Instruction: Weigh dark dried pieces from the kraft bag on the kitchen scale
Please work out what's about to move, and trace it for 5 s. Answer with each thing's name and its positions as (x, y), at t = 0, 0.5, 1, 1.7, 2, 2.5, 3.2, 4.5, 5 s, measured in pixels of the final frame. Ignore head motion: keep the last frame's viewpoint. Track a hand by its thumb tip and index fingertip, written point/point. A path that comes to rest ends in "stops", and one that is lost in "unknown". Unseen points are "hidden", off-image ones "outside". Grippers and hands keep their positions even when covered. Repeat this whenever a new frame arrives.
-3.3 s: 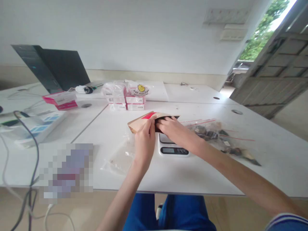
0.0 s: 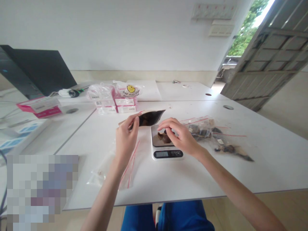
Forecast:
kraft paper bag with red label: (146, 119) (140, 124) (139, 125) (142, 120) (144, 117) stops
handful of brown and tan dried pieces: hidden hidden hidden (160, 127) (159, 139) (159, 138) (157, 133) (156, 140) (158, 129)
left hand: (138, 118)/(142, 114) (143, 130)/(146, 123) (145, 130)/(148, 124) (138, 119)/(141, 115) (134, 115)/(136, 112) stops

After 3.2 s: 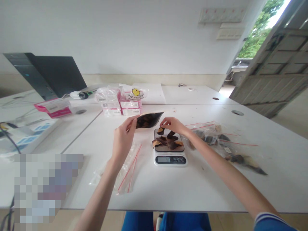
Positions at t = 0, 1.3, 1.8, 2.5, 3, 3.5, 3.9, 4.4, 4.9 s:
kraft paper bag with red label: (147, 121) (148, 122) (147, 121) (147, 121) (146, 121) (147, 122) (141, 123) (141, 125) (143, 123)
handful of brown and tan dried pieces: (159, 137) (158, 145) (160, 134) (160, 134) (160, 134) (160, 134) hidden hidden hidden
curled dark dried piece: hidden hidden (145, 147) (142, 151) (160, 143) (165, 146) stops
left hand: (136, 120)/(140, 117) (139, 121)/(142, 118) (137, 121)/(140, 117) (137, 121)/(140, 117) (135, 120)/(138, 117) (139, 122)/(142, 120) (140, 127)/(143, 123) (143, 131)/(146, 125) (139, 126)/(141, 121)
right hand: (161, 126)/(161, 126) (160, 143)/(154, 148) (162, 129)/(159, 128) (142, 156)/(142, 150) (158, 146)/(156, 145) (171, 136)/(161, 131) (147, 135)/(140, 140) unknown

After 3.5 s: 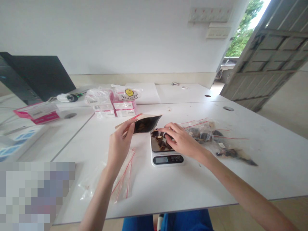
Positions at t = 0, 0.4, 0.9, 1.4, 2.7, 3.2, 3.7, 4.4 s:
kraft paper bag with red label: (142, 124) (137, 124) (137, 127) (138, 125) (135, 126) (139, 126) (138, 124) (136, 123)
left hand: (134, 125)/(137, 121) (136, 129)/(138, 124) (139, 133)/(141, 126) (134, 128)/(137, 123) (141, 133)/(143, 127) (146, 133)/(149, 127) (144, 130)/(146, 123) (140, 126)/(143, 120)
right hand: (168, 137)/(157, 132) (143, 137)/(137, 143) unknown

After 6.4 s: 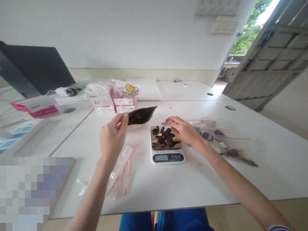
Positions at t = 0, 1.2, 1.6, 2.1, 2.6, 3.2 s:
kraft paper bag with red label: (140, 117) (125, 108) (125, 108) (125, 108) (125, 108) (128, 110)
small dark dried piece: hidden hidden hidden hidden (167, 141) (200, 156)
left hand: (127, 116)/(130, 116) (96, 105)/(94, 97) (121, 162)/(119, 164) (124, 165)/(120, 170) (127, 155)/(124, 157) (119, 85)/(119, 86)
right hand: (173, 128)/(162, 128) (181, 151)/(170, 152) (189, 167)/(179, 165) (162, 145)/(157, 141) (162, 143)/(161, 142) (194, 157)/(193, 152)

